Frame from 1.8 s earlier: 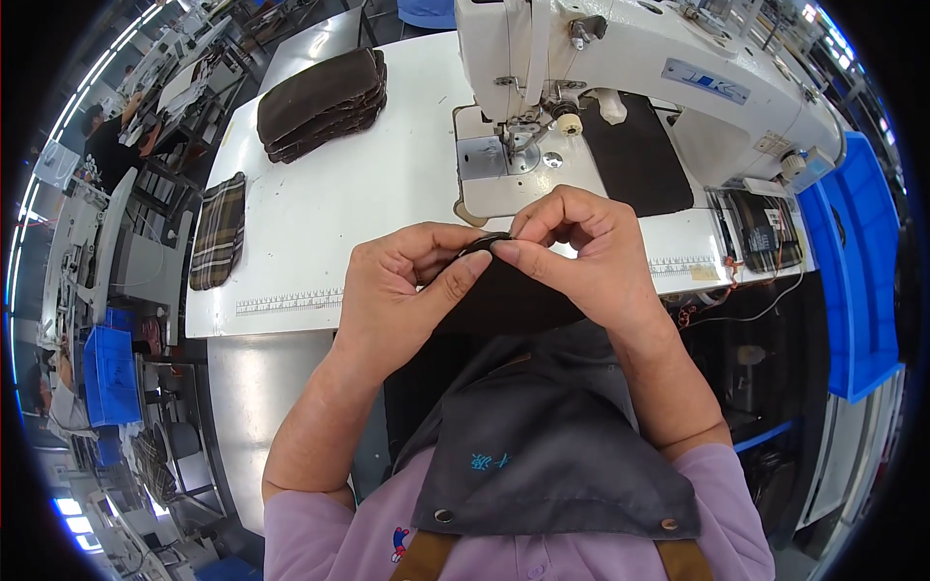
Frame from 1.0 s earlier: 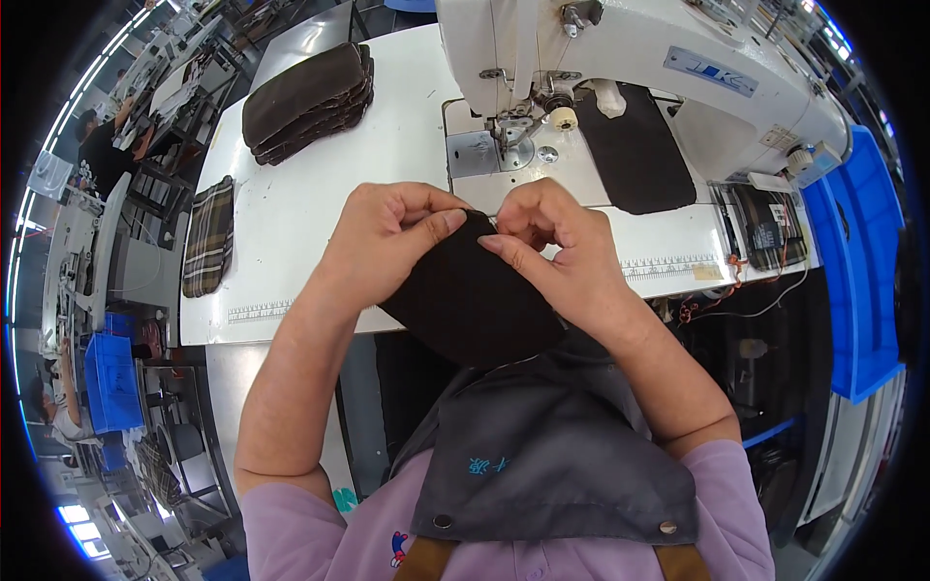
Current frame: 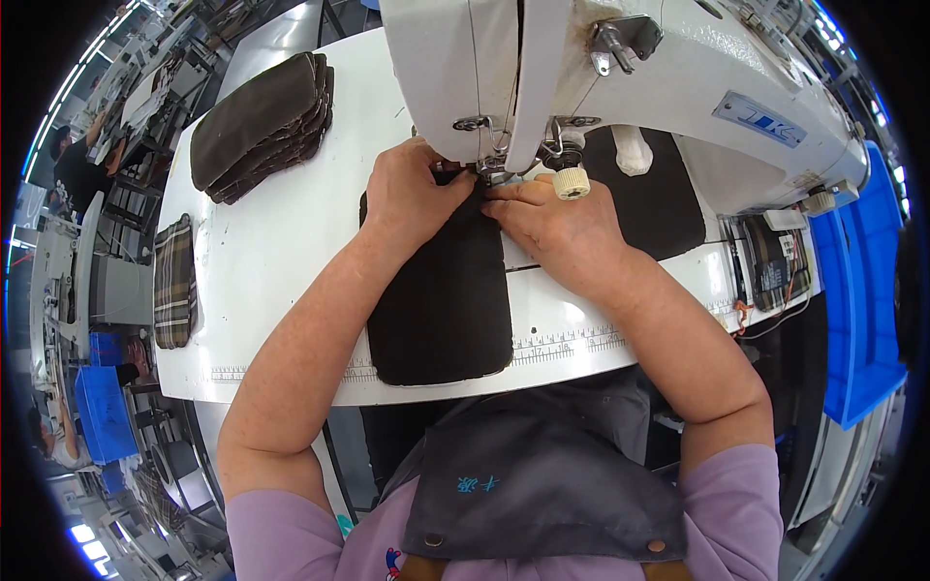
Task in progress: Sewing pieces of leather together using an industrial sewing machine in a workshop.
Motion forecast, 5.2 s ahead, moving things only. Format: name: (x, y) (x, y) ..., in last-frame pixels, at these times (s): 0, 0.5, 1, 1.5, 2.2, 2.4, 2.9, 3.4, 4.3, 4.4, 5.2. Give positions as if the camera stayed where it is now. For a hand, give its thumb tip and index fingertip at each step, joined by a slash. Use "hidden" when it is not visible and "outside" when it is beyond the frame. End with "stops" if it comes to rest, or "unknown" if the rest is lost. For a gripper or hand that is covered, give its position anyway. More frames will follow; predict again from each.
dark leather panel: (439, 283) (436, 277) (434, 260) (436, 265) (440, 262) (438, 260) (438, 261) (436, 262) (435, 262) (435, 259) (426, 207)
left hand: (465, 179)/(452, 167) (454, 173)/(444, 156) (469, 358)/(490, 330) (458, 351)/(468, 323) (470, 350)/(482, 342) (468, 355)/(482, 349) (467, 368)/(484, 350) (473, 361)/(473, 347) (450, 365)/(460, 358) (453, 364)/(464, 356) (452, 306)/(490, 286)
right hand: (510, 225)/(493, 212) (505, 222)/(490, 210) (534, 319)/(527, 305) (518, 364)/(518, 351) (505, 386)/(500, 358) (507, 385)/(500, 362) (512, 385)/(512, 371) (519, 348)/(510, 336) (523, 353)/(512, 341) (524, 355)/(517, 342) (526, 296)/(517, 279)

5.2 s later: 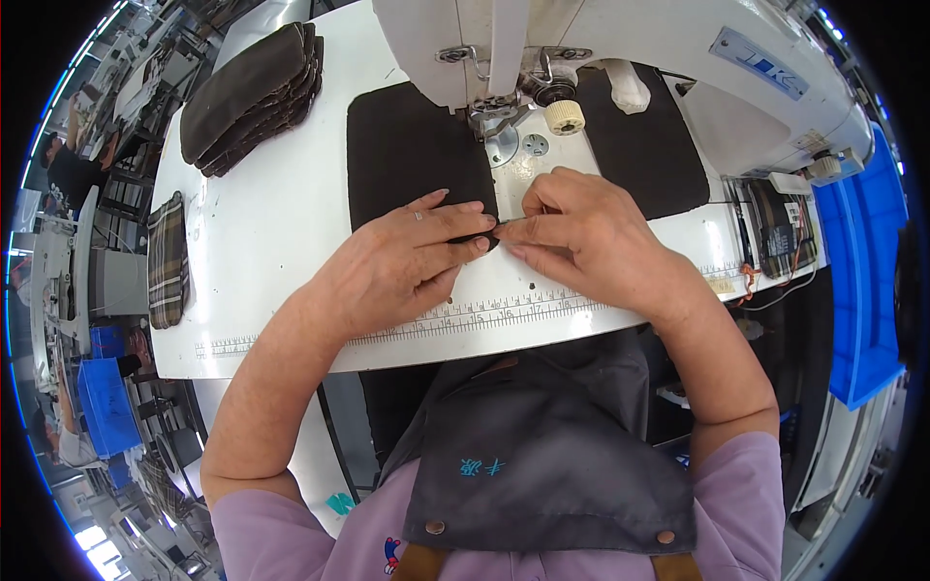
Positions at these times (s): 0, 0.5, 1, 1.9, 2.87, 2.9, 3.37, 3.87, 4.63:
dark leather panel: (418, 163) (397, 123) (364, 158) (383, 190) (384, 177) (384, 178) (385, 173) (384, 175) (366, 140)
left hand: (447, 265)/(486, 242) (443, 189)/(471, 169) (466, 169)/(469, 157) (454, 243)/(480, 213) (454, 234)/(468, 217) (452, 232)/(466, 216) (457, 226)/(459, 211) (445, 238)/(470, 212) (423, 175)/(471, 155)
right hand: (525, 253)/(514, 234) (511, 184)/(499, 167) (507, 180)/(499, 155) (506, 267)/(504, 240) (522, 230)/(511, 217) (524, 230)/(508, 215) (502, 222)/(496, 210) (504, 226)/(506, 218) (502, 190)/(498, 163)

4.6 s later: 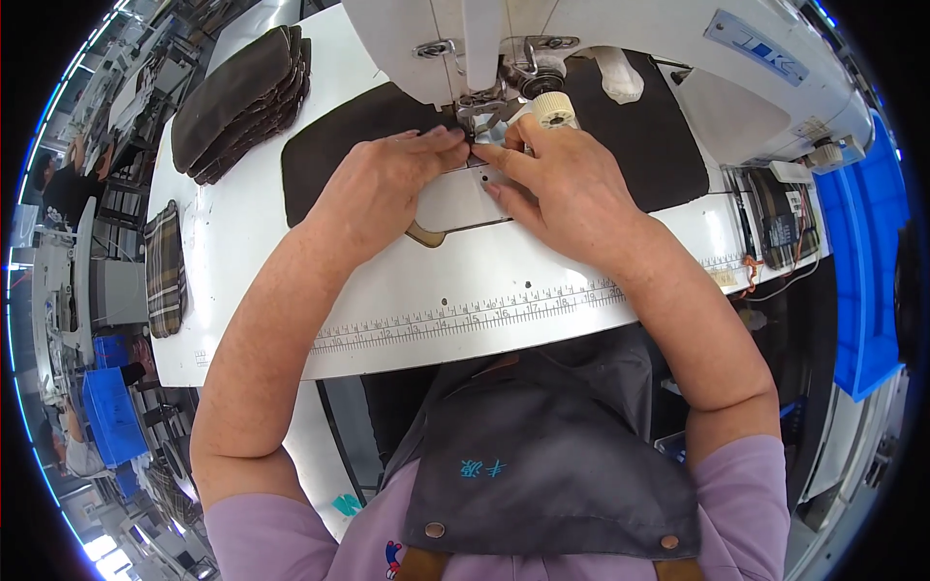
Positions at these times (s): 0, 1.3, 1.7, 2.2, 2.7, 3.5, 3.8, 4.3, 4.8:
dark leather panel: (356, 141) (434, 252) (431, 236) (430, 236) (418, 214) (418, 203) (418, 203) (416, 189) (400, 137)
left hand: (415, 174)/(464, 152) (463, 190)/(455, 139) (435, 175)/(403, 127) (465, 228)/(462, 158) (444, 210)/(469, 159) (459, 286)/(481, 267) (460, 294)/(480, 272) (462, 290)/(483, 271) (451, 204)/(471, 186)
right hand: (496, 187)/(491, 159) (505, 200)/(504, 182) (506, 239)/(506, 199) (495, 249)/(507, 213) (494, 238)/(501, 196) (513, 317)/(508, 291) (515, 315)/(511, 291) (524, 284)/(517, 270) (510, 196)/(505, 188)

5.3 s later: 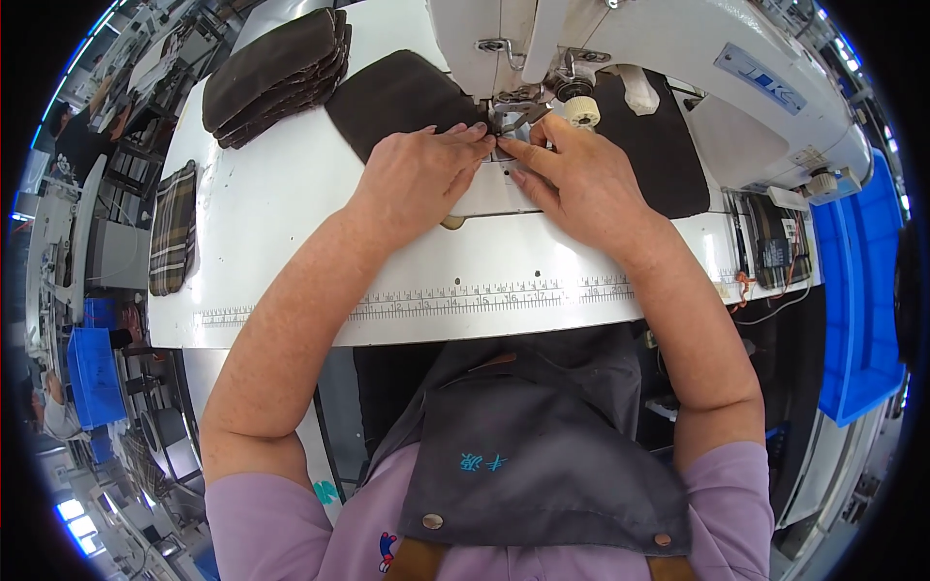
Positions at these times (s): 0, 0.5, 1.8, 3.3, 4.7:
dark leather panel: (407, 110) (384, 156) (391, 159) (387, 168) (312, 160)
left hand: (473, 161)/(488, 142) (476, 169)/(480, 140) (465, 181)/(493, 158) (476, 169)/(489, 142) (270, 192)/(296, 138)
right hand: (520, 174)/(511, 149) (522, 169)/(517, 149) (520, 203)/(521, 190) (520, 181)/(519, 150) (544, 184)/(536, 159)

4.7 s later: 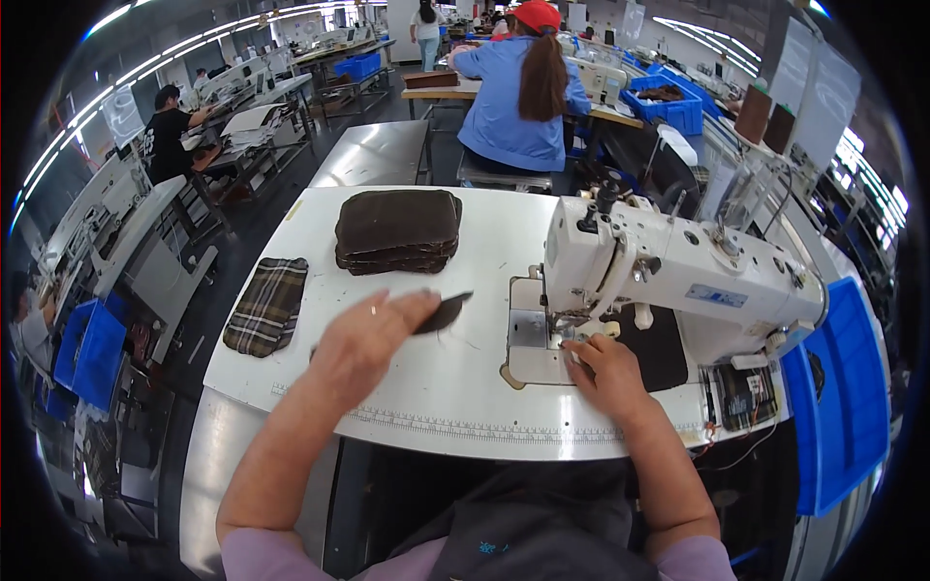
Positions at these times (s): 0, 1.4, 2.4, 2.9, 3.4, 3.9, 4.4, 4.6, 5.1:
dark leather panel: (424, 315) (394, 224) stops
dark leather panel: (657, 349) (642, 344) (657, 340) (580, 400) (567, 431) (574, 421) (577, 411) (574, 412) (567, 421)
brown leather bag panel with handle: hidden hidden (90, 398) (90, 398) (90, 398) (90, 398) (307, 482) (308, 478) (311, 474)
left hand: (403, 329)/(435, 301) (548, 391)/(559, 372) (559, 390)/(564, 380) (563, 408)/(565, 358) (543, 423)/(552, 390) (492, 457)/(489, 440) (353, 547)/(347, 529) (349, 533)/(343, 522) (334, 533)/(323, 519)
right hand: (571, 366)/(567, 348) (642, 380)/(642, 371) (684, 354)/(684, 348) (575, 436)/(575, 429) (597, 394)/(596, 372) (601, 391)/(597, 371) (602, 382)/(598, 361) (601, 383)/(597, 363) (594, 396)/(591, 374)

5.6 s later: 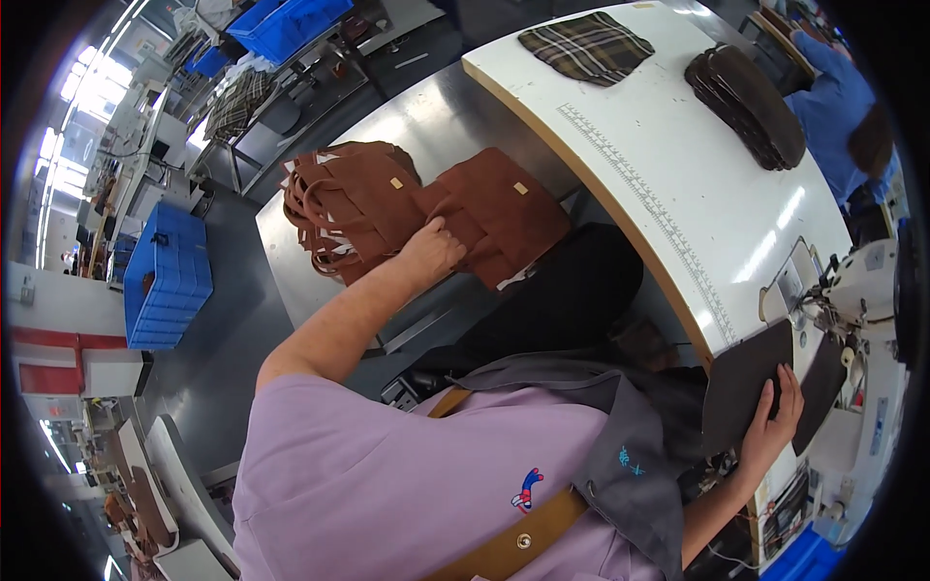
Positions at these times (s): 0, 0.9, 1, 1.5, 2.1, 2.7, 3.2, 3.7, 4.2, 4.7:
dark leather panel: (745, 383) (755, 387) (754, 387) (772, 383) (772, 383) (738, 389) (720, 378) (709, 358) (724, 374) (724, 379)
brown leather bag panel with handle: (491, 215) (399, 183) stops
left hand: (446, 260)/(448, 255) (295, 199)/(290, 189) (273, 208)/(268, 206) (294, 217)/(312, 229) (294, 179)/(287, 171) (356, 236)/(350, 192) (429, 171)/(442, 130) (752, 331)/(768, 309) (760, 309)/(746, 302) (544, 77)/(545, 61)
right hand: (772, 385)/(781, 367) (783, 384)/(792, 367) (790, 385)/(802, 367) (557, 288)/(546, 244) (678, 289)/(678, 260) (752, 362)/(769, 343) (760, 371)/(787, 364) (753, 343)/(791, 325) (789, 365)/(767, 391) (790, 370)/(771, 395)

